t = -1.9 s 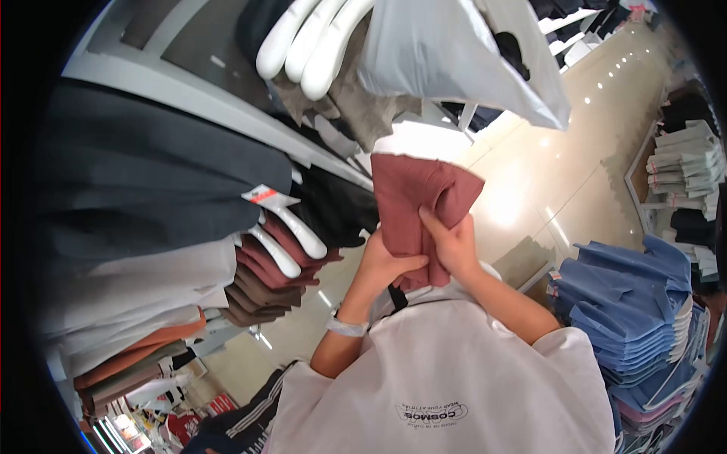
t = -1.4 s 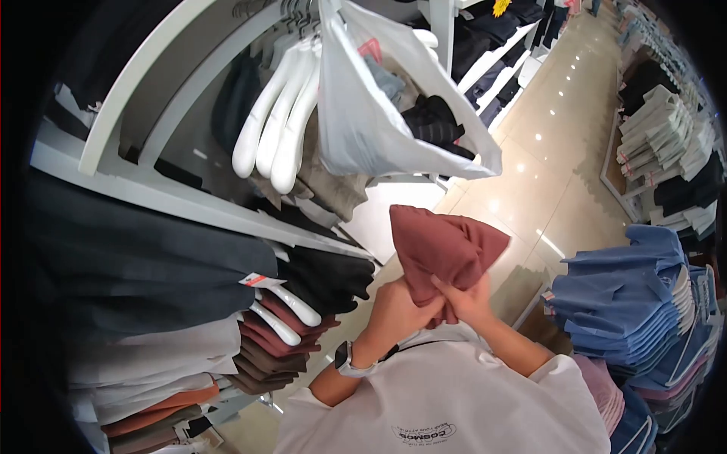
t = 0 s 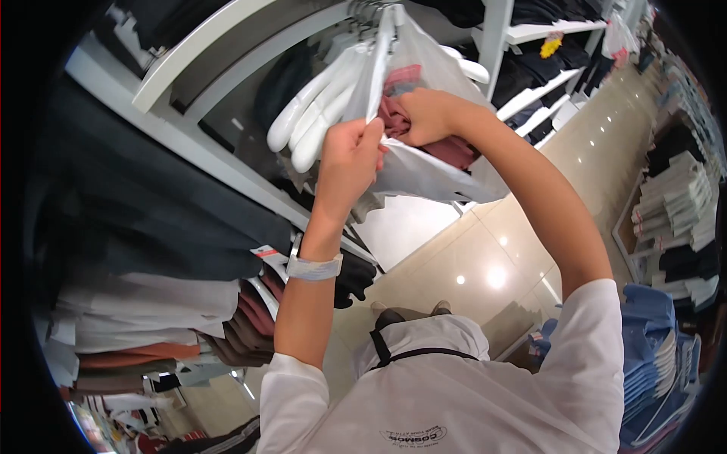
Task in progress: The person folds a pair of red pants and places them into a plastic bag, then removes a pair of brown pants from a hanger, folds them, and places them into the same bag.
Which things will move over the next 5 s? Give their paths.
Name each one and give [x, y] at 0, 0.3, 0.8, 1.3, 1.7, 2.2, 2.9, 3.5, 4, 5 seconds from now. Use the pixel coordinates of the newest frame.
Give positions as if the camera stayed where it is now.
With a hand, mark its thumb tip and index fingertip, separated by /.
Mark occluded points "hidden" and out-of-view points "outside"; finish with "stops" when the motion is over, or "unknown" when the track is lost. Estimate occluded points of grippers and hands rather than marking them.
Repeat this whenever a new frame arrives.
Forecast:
red pants: [437, 138] [465, 133] [465, 133] [465, 133] [465, 133] hidden hidden hidden hidden hidden
white plastic bag: [426, 125] [437, 131] [417, 138] stops
left hand: [382, 121]/[385, 151] [388, 120]/[390, 146] [407, 219]/[404, 231] [280, 341]/[281, 340] [244, 335]/[236, 329] [259, 334]/[251, 329] [260, 333]/[257, 325] [256, 348]/[257, 344] [247, 322]/[242, 316] [233, 336]/[236, 339]
right hand: [404, 135]/[408, 119] [392, 131]/[389, 126] [464, 188]/[460, 178] [374, 342]/[381, 343] [290, 379]/[301, 380] [268, 365]/[272, 358] [244, 324]/[241, 313] [247, 334]/[250, 322] [245, 336]/[249, 327] [229, 336]/[229, 332]

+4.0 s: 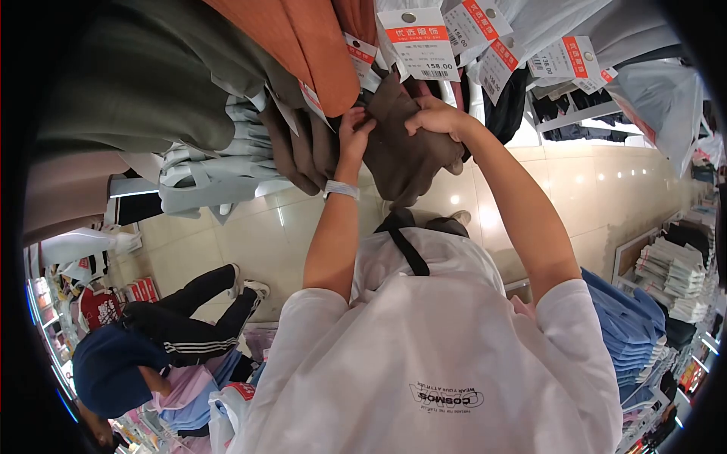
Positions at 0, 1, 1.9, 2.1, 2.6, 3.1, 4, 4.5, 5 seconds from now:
brown pants: [407, 148] [392, 144] [397, 150] [393, 148] [389, 155] [388, 163] [385, 154] [386, 162] [388, 160]
left hand: [372, 120]/[363, 109] [351, 128]/[351, 136] [360, 143]/[356, 143] [354, 142]/[353, 140] [351, 143]/[350, 142] [345, 146]/[345, 147] [341, 135]/[340, 134] [339, 142]/[340, 138] [344, 140]/[342, 140]
right hand: [410, 131]/[404, 123] [351, 125]/[348, 120] [355, 125]/[347, 119] [357, 121]/[346, 114] [352, 137]/[351, 127] [354, 142]/[348, 137] [344, 132]/[345, 123] [350, 137]/[350, 128] [356, 135]/[353, 130]

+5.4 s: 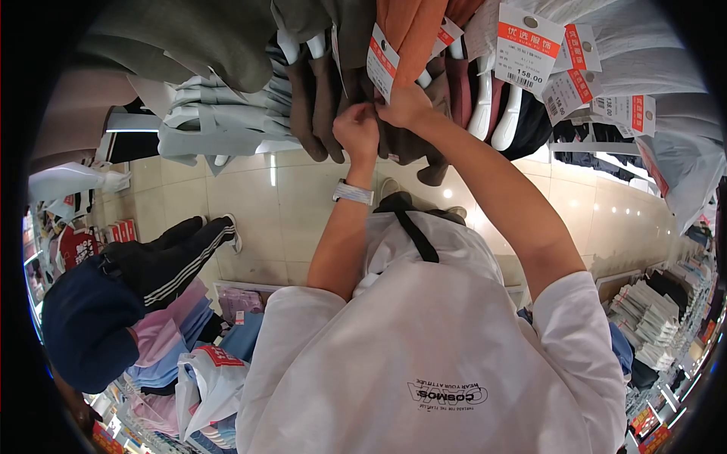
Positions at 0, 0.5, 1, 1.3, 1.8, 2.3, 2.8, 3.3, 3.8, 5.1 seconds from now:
right hand: [382, 106]/[380, 98] [389, 106]/[390, 100] [389, 115]/[388, 107] [397, 110]/[396, 106] [392, 107]/[395, 103] [392, 106]/[391, 102] [391, 106]/[391, 102] [389, 105]/[387, 99] [384, 105]/[385, 98] [389, 102]/[386, 97]

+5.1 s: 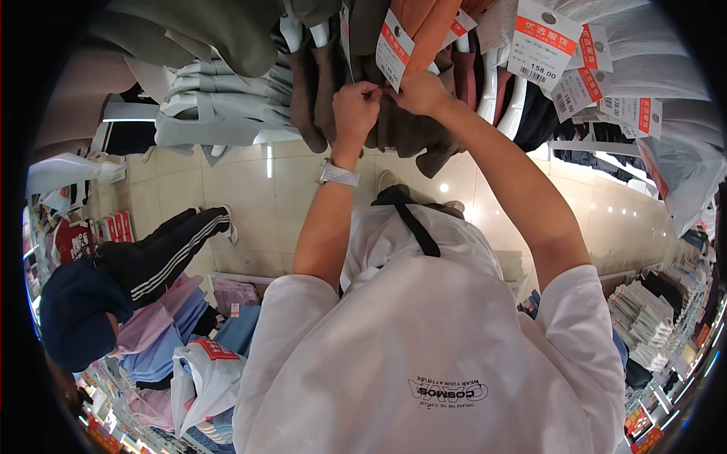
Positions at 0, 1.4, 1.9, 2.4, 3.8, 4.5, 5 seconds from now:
left hand: [378, 91]/[376, 88] [378, 94]/[377, 93] [379, 98]/[375, 98] [386, 101]/[381, 100] [380, 111]/[378, 110] [379, 107]/[378, 106] [377, 100]/[375, 99]
right hand: [392, 92]/[390, 88] [391, 94]/[390, 90] [393, 98]/[396, 97] [400, 101]/[399, 98] [386, 109]/[387, 101] [389, 108]/[387, 100] [382, 103]/[385, 97]

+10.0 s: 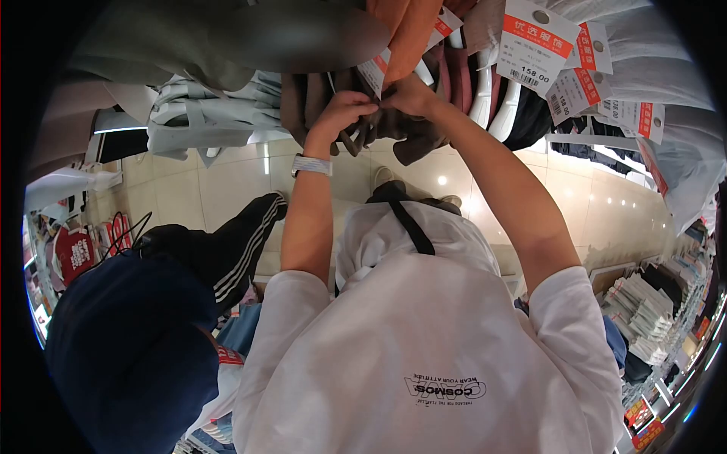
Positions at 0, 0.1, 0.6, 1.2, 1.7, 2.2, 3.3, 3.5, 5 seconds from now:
brown pants: [409, 132] [410, 132] [408, 130] [408, 134] [406, 136] [407, 135] [409, 108] [406, 115] [413, 156]
white hanger: [424, 74] [424, 74] [424, 74] [424, 74] [424, 74] [424, 74] [424, 74] [424, 74] [358, 124]
left hand: [374, 107]/[374, 108] [374, 107]/[374, 107] [372, 105]/[369, 103] [367, 102]/[367, 100] [368, 108]/[369, 103] [378, 122]/[374, 113] [404, 147]/[393, 134] [405, 155]/[398, 147] [317, 142]/[315, 122]
right hand: [381, 105]/[378, 94] [380, 107]/[378, 98] [378, 107]/[379, 97] [380, 102]/[378, 93] [382, 103]/[382, 95] [388, 112]/[386, 109] [395, 121]/[409, 125] [395, 135]/[399, 126] [407, 143]/[412, 151]

